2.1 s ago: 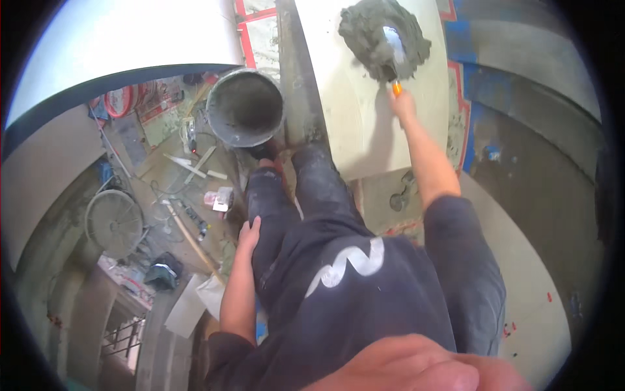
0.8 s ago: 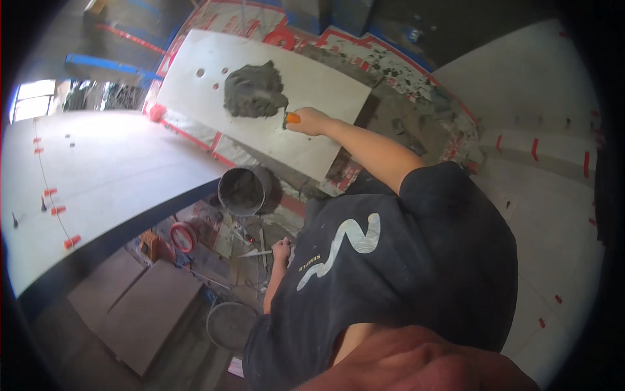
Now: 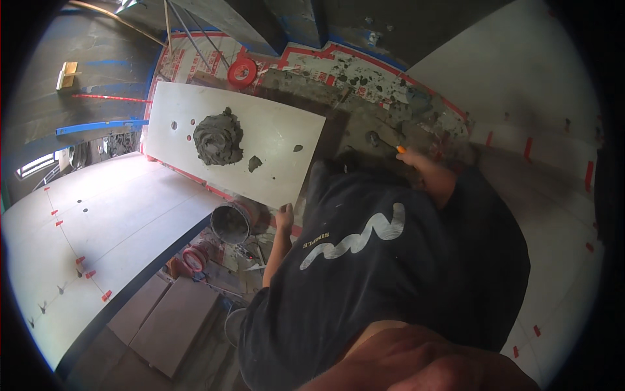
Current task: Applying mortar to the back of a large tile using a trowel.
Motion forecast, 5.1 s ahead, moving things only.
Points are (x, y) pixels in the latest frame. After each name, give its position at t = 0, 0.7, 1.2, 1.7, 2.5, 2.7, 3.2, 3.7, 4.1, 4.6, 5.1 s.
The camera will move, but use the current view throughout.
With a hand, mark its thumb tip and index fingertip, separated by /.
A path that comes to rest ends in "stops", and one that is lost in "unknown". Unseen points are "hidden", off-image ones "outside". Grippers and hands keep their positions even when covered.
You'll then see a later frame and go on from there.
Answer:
trowel with orange handle: (388, 143) (415, 108) (339, 55) (289, 52) (206, 86) (203, 82) (189, 115) (168, 84) (196, 91) (211, 101) (220, 116)
left hand: (290, 203)/(290, 204) (282, 148)/(284, 150) (349, 168)/(351, 171) (350, 149)/(352, 152) (327, 104)/(338, 105) (303, 95)/(313, 96) (284, 88)/(293, 100) (278, 85)/(289, 100) (277, 88)/(287, 101) (277, 88)/(284, 99) (271, 88)/(276, 104)
right hand: (394, 156)/(403, 153) (412, 113)/(421, 115) (356, 60)/(361, 55) (301, 53)/(308, 49) (214, 76)/(213, 73) (207, 76)/(212, 68) (192, 108)/(199, 100) (171, 76)/(179, 76) (195, 81)/(203, 79) (211, 93)/(212, 87) (219, 113)/(222, 107)

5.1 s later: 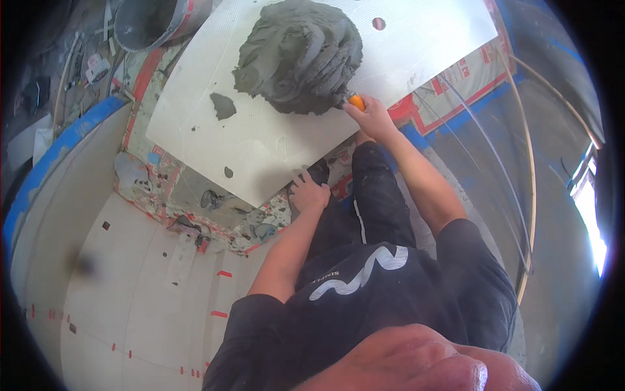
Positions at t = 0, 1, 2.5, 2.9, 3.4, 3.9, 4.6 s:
trowel with orange handle: (342, 96) (429, 33) (475, 45) (473, 57) (491, 47) (428, 77) (397, 104)
left hand: (323, 187)/(302, 171) (324, 182)/(301, 168) (299, 155)/(272, 143) (297, 153)/(272, 144) (296, 153)/(275, 147) (290, 152)/(272, 148) (296, 150)/(278, 147)
right hand: (348, 107)/(356, 107) (441, 57)/(445, 51) (486, 75)/(491, 73) (485, 84)/(484, 69) (498, 62)/(499, 61) (447, 90)/(440, 93) (410, 125)/(411, 125)

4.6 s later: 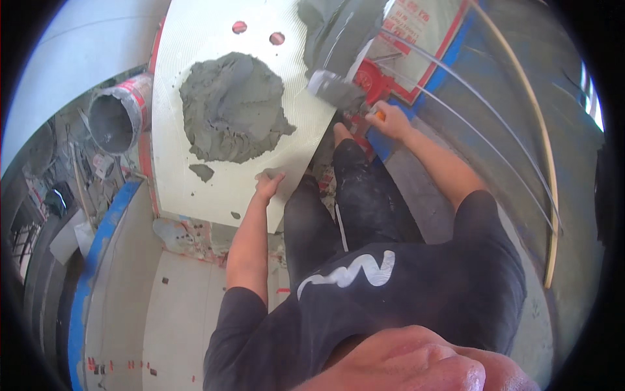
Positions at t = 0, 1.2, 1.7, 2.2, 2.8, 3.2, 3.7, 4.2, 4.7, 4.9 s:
trowel with orange handle: (349, 98) outside outside outside (351, 49) outside outside outside outside outside
right hand: (369, 113)/(374, 111) outside outside (378, 9)/(387, 16) (375, 58)/(379, 58) outside outside outside outside outside

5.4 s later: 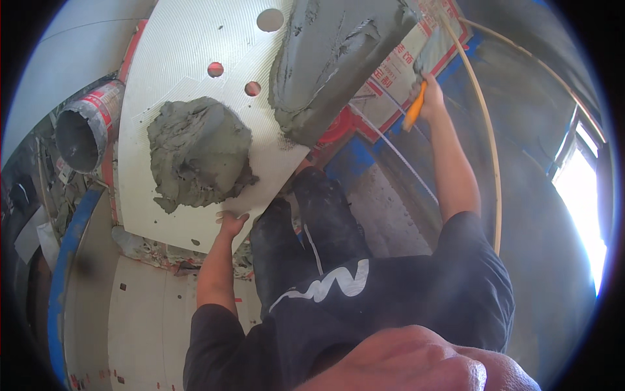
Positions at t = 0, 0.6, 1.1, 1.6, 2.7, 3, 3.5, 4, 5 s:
trowel with orange handle: (426, 64) (347, 76) (297, 164) (250, 175) outside (262, 56) (232, 151) outside outside
left hand: (248, 217)/(231, 210) (251, 210)/(232, 204) (255, 194)/(238, 189) (258, 198)/(237, 194) (255, 210)/(241, 206) (258, 206)/(236, 202) (257, 200)/(243, 199) (252, 202)/(238, 202) (237, 203)/(238, 203)
right hand: (419, 71)/(419, 81) (356, 102)/(357, 100) (307, 180)/(322, 171) (249, 176)/(261, 182) (310, 4)/outside (288, 69)/(310, 59) (241, 156)/(251, 146) (362, 16)/(380, 12) outside

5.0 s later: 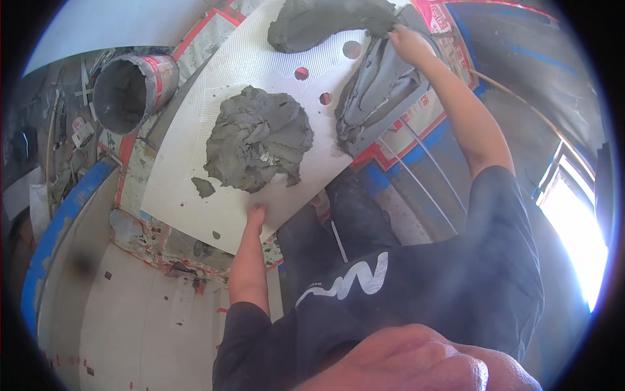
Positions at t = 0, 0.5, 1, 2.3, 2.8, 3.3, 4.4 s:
trowel with orange handle: (380, 25) (348, 48) (396, 42) (334, 31) (380, 6) outside outside
right hand: (382, 40)/(387, 36) (357, 55)/(352, 65) (406, 49)/(408, 57) (356, 46)/(354, 33) (401, 15)/(397, 9) outside outside

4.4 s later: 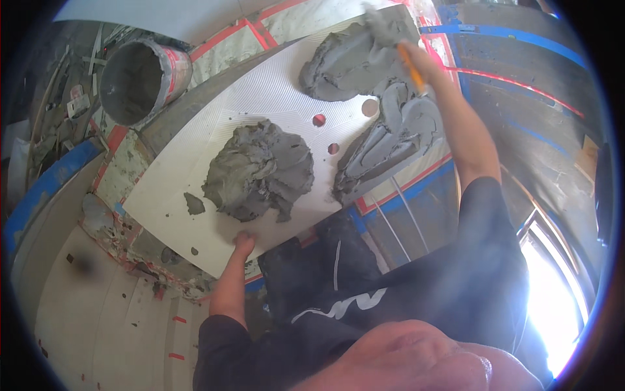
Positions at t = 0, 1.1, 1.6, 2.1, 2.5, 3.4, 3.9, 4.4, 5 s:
trowel with orange handle: (391, 39) (380, 22) (356, 97) (430, 76) (435, 70) (363, 147) (341, 217) (307, 189) (375, 166)
left hand: (255, 235)/(247, 234) (249, 233)/(242, 231) (258, 238)/(248, 232) (252, 243)/(240, 237) (252, 243)/(235, 236) (268, 233)/(251, 225) (235, 242)/(216, 232) (237, 237)/(209, 226) (230, 239)/(207, 226)
right hand: (395, 43)/(390, 53) (383, 22)/(377, 32) (374, 113)/(372, 108) (436, 89)/(433, 88) (445, 72)/(442, 80) (376, 164)/(377, 172) (356, 234)/(361, 234) (321, 202)/(323, 203) (372, 185)/(382, 182)

